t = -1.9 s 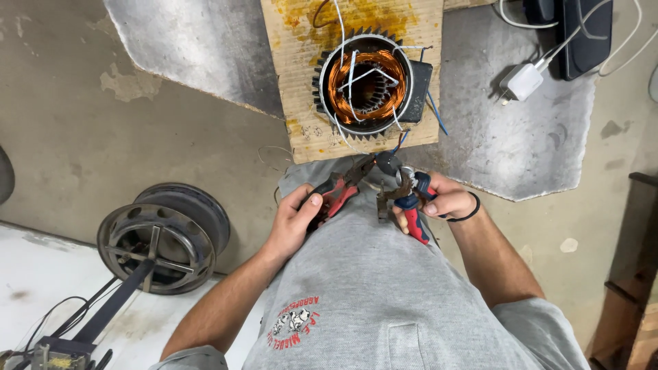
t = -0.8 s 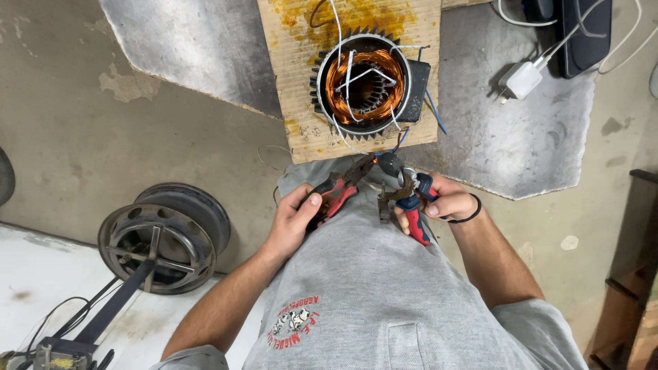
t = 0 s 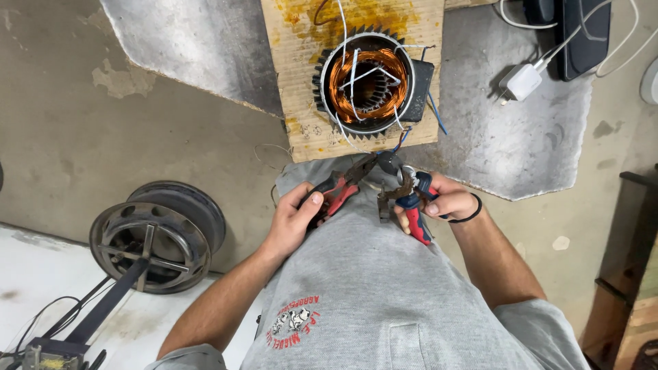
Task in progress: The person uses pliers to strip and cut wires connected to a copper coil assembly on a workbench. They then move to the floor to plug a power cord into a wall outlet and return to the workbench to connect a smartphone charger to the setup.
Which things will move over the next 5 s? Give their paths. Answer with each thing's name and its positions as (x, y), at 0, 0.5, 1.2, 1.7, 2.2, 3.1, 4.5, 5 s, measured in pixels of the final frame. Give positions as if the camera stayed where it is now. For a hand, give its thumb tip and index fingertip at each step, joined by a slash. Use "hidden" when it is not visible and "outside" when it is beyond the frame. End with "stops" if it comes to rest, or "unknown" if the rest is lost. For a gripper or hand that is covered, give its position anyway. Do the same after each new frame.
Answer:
red and black pliers: (343, 186) (344, 186) (330, 186) (316, 203) (263, 173) outside hidden hidden
red and blue cutting pliers: (416, 200) (416, 201) (419, 204) (425, 210) (411, 216) (255, 87) (343, 369) (328, 362)
clamp with black carbon electrode: (393, 181) (393, 181) (399, 183) (407, 187) (393, 198) hidden (324, 368) (317, 360)
white welder lead wires: hidden hidden (373, 185) (373, 184) (359, 188) (191, 148) (295, 363) (280, 341)
left hand: (321, 195)/(323, 207) (321, 195)/(324, 208) (311, 200)/(303, 206) (292, 211)/(282, 214) (224, 179)/(237, 188) (138, 21)/outside outside outside/(278, 368)
right hand: (434, 217)/(397, 210) (433, 217)/(395, 209) (437, 221)/(401, 211) (440, 226)/(407, 216) (419, 240)/(421, 236) (233, 105)/(245, 78) outside/(346, 369) (334, 365)/(335, 363)

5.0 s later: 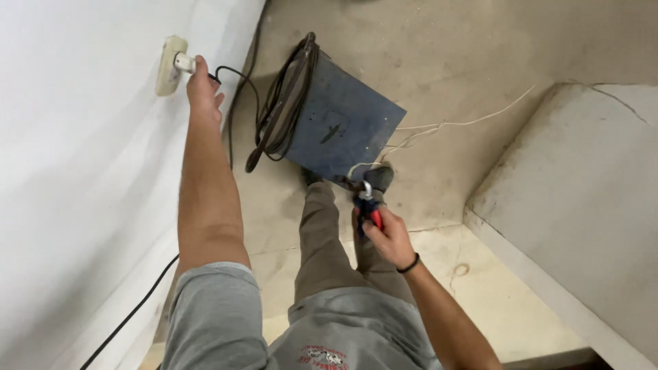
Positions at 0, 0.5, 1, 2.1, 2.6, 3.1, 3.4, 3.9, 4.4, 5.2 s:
red and black pliers: hidden hidden hidden hidden hidden hidden outside outside outside (645, 230)
red and blue cutting pliers: (369, 210) (345, 165) (347, 171) (372, 149) (478, 197) (598, 239) outside outside outside hidden
clamp with black carbon electrode: (358, 185) (337, 140) (339, 147) (363, 122) (471, 155) (601, 205) outside outside outside (642, 246)
white plug with black power cord: (185, 64) (258, 73) hidden (306, 71) stops
white welder lead wires: (432, 127) (435, 119) (446, 114) (441, 103) (458, 109) (617, 170) outside outside outside (525, 261)
left hand: (196, 57)/(208, 66) (255, 74)/(256, 69) unknown
right hand: (369, 220)/(375, 223) (346, 176)/(345, 176) (350, 183)/(351, 182) (371, 162)/(365, 151) (479, 221)/(460, 193) (596, 260)/(590, 240) outside/(650, 311) outside outside (653, 314)/outside

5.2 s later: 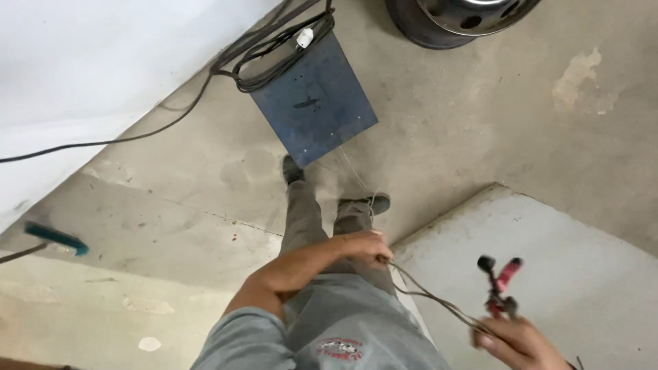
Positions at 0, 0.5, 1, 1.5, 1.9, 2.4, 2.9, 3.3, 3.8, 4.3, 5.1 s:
red and black pliers: (501, 288) (538, 284) (570, 280) (448, 120) (355, 120) (353, 173) (362, 207) (410, 199) (398, 212) (447, 87) outside
clamp with black carbon electrode: (491, 277) (514, 272) (531, 268) (429, 80) (343, 84) (346, 158) (378, 202) (409, 185) (402, 209) (434, 92) outside
white welder lead wires: (406, 275) (379, 242) (425, 35) (343, 6) outside (246, 42) (240, 73) (240, 99) (261, 107) (278, 89) (261, 37)
left hand: (383, 272)/(383, 265) (349, 231)/(343, 233) (396, 75)/(387, 83) outside (269, 16)/(268, 10) (190, 56)/(224, 42) (185, 54)/(210, 59) (176, 102)/(202, 103) (219, 105)/(223, 84) (207, 68)/(207, 72) (227, 103)/(215, 82)

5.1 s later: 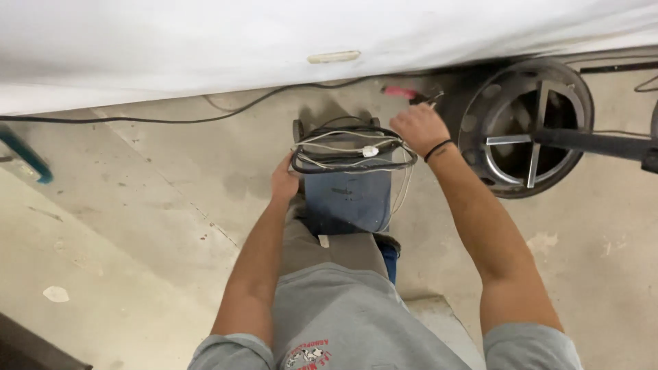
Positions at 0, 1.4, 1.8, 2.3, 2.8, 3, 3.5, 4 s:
red and black pliers: (406, 95) (325, 183) (338, 161) (313, 192) stops
blue wheeled welding machine: (347, 187) (347, 187) (347, 187) (347, 187) (328, 192) (330, 192) (328, 168) (323, 145)
white welder lead wires: (350, 154) (365, 154) (374, 145) (319, 155) stops
left hand: (290, 171)/(290, 151) (341, 144)/(343, 145) (350, 160)/(346, 157) (306, 182)/(301, 166) (337, 229)/(333, 231) (336, 219)/(334, 227) (333, 200)/(333, 206) (333, 196)/(329, 192)
right hand: (395, 126)/(399, 129) (364, 166)/(361, 158) (357, 141)/(352, 138) (346, 162)/(345, 163) (342, 161)/(344, 148) (347, 160)/(352, 150) (330, 109)/(342, 100) (343, 65)/(349, 56)

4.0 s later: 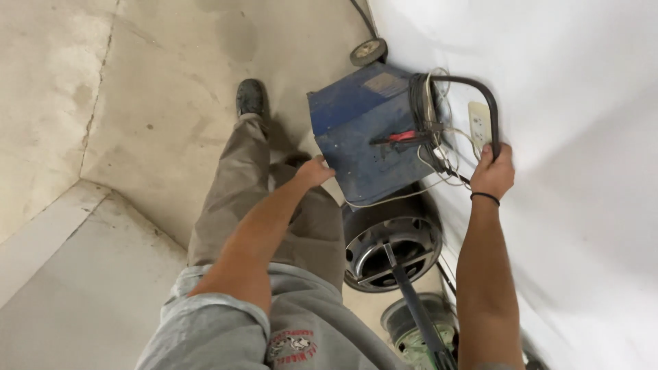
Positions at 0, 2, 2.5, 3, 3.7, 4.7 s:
blue wheeled welding machine: (375, 134) hidden hidden hidden hidden (361, 121)
left hand: (337, 176)/(326, 162) (273, 322)/(271, 314) (238, 326)/(236, 315) (175, 368)/(174, 356) outside outside

